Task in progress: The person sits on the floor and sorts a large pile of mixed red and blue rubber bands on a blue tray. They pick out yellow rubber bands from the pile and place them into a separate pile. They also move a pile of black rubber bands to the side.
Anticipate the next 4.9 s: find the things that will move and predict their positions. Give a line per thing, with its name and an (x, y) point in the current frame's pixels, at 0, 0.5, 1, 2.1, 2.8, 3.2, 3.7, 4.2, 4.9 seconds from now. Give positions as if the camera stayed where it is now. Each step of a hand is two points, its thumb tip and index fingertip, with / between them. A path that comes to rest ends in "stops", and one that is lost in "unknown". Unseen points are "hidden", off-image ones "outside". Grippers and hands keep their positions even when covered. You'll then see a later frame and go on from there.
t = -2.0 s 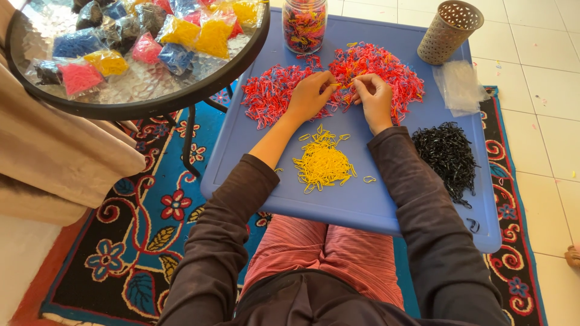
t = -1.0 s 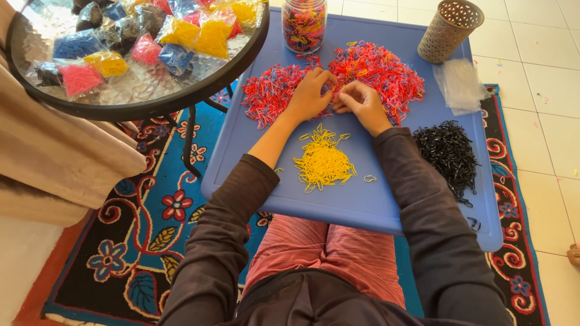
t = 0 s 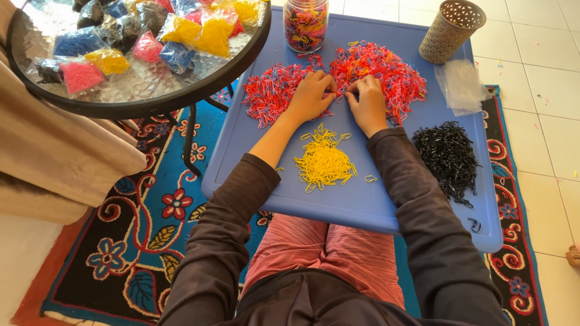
left hand: (335, 97)/(332, 90) (334, 97)/(332, 90) (334, 95)/(335, 92) (337, 97)/(341, 81) (338, 92)/(338, 79) (337, 90)/(336, 87) (339, 90)/(337, 88) (340, 82)/(338, 88) (330, 85)/(331, 82)
right hand: (346, 95)/(350, 91) (342, 98)/(345, 93) (381, 56)/(376, 61) (367, 85)/(363, 75) (350, 84)/(350, 82) (344, 85)/(343, 84) (342, 84)/(343, 87) (350, 77)/(354, 72) (342, 82)/(334, 92)

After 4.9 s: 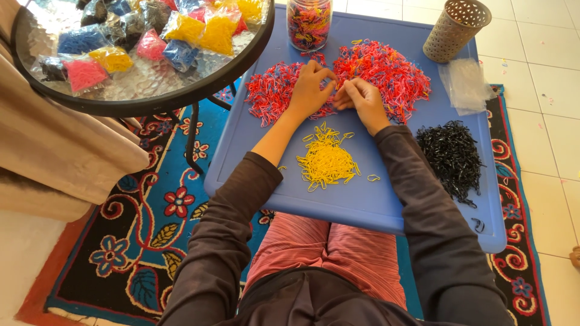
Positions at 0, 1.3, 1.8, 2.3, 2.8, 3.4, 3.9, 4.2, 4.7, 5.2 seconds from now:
left hand: (334, 83)/(334, 80) (341, 85)/(339, 84) (341, 84)/(339, 83) (333, 80)/(336, 74) (327, 79)/(335, 76) (346, 102)/(348, 85) (341, 95)/(339, 87) (346, 91)/(342, 84) (341, 89)/(340, 89) (348, 97)/(342, 87)
right hand: (346, 80)/(337, 90) (349, 86)/(351, 82) (343, 91)/(345, 87) (329, 114)/(329, 123) (314, 123)/(305, 131) (357, 97)/(360, 89) (351, 88)/(349, 87) (348, 91)/(347, 89) (356, 85)/(354, 83) (349, 88)/(347, 85)

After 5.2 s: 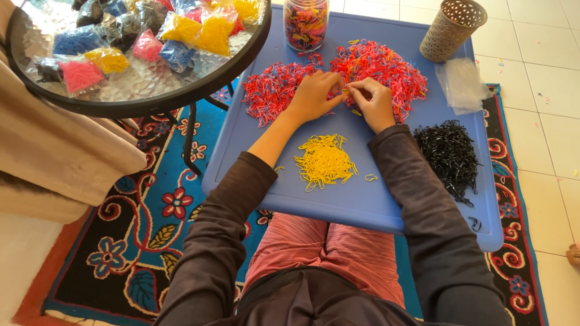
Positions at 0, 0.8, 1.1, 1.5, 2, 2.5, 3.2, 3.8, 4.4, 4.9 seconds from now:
left hand: (346, 98)/(341, 88) (347, 99)/(342, 97) (337, 99)/(339, 93) (332, 99)/(336, 96) (327, 83)/(332, 82) (329, 91)/(334, 89) (331, 94)/(335, 89) stops
right hand: (348, 89)/(345, 86) (354, 103)/(361, 101) (355, 112)/(360, 108) (345, 114)/(348, 113) (292, 164)/(291, 160) (318, 176)/(317, 161) (337, 159)/(340, 125) (375, 141)/(404, 117) (392, 124)/(402, 122) (401, 121)/(405, 118)

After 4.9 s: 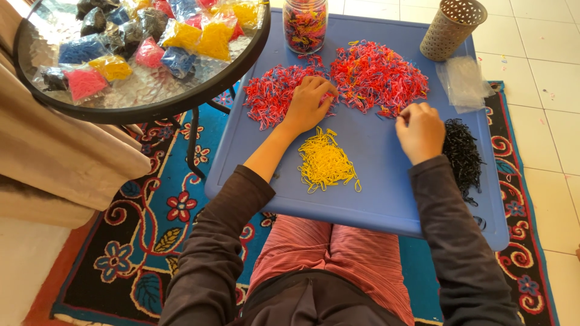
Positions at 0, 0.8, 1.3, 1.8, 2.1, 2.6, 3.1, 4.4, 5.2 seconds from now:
left hand: (331, 99)/(336, 95) (329, 97)/(335, 96) (329, 97)/(334, 97) (359, 101)/(361, 102) (418, 131)/(412, 128) (408, 145)/(408, 143) (406, 147)/(426, 141) (377, 95)/(378, 84) (339, 105)/(345, 91)
right hand: (401, 121)/(405, 118) (421, 125)/(421, 127) (427, 122)/(427, 126) (427, 131)/(425, 130) (423, 133)/(425, 133) (428, 139)/(428, 140) (425, 101)/(424, 97) (390, 94)/(414, 80) (359, 96)/(363, 86)

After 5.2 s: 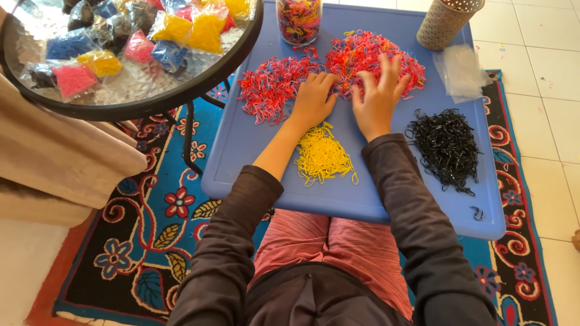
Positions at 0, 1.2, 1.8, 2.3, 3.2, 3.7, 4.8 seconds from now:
yellow rubber band: hidden hidden hidden (342, 86) (346, 82) (346, 88) (313, 121)
left hand: (335, 96)/(341, 81) (340, 94)/(336, 89) (339, 87)/(335, 88) (340, 83)/(337, 84) (340, 81)/(338, 83) (344, 85)/(341, 85) (319, 75)/(323, 71)
right hand: (355, 87)/(360, 76) (359, 92)/(359, 88) (361, 84)/(368, 84) (358, 88)/(363, 86) (358, 82)/(364, 81) (347, 88)/(350, 89) (319, 105)/(316, 112)

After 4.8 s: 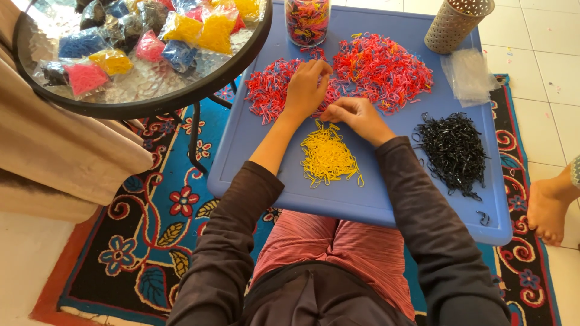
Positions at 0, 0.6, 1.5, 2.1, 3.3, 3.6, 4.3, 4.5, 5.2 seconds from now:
yellow rubber band: hidden hidden hidden hidden (343, 83) (344, 83) (341, 106) (338, 134) hidden
left hand: (327, 77)/(330, 73) (347, 95)/(355, 86) (350, 112)/(353, 101) (333, 96)/(333, 88) (341, 91)/(341, 81) (338, 86)/(337, 85) (334, 84)/(334, 79) (335, 82)/(337, 80) (325, 85)/(323, 82)
right hand: (326, 107)/(324, 114) (354, 83)/(346, 92) (355, 81)/(357, 77) (365, 77)/(368, 76) (344, 85)/(342, 81) (348, 84)/(345, 80) (341, 105)/(335, 104) (335, 140)/(330, 131) (332, 137)/(323, 135)

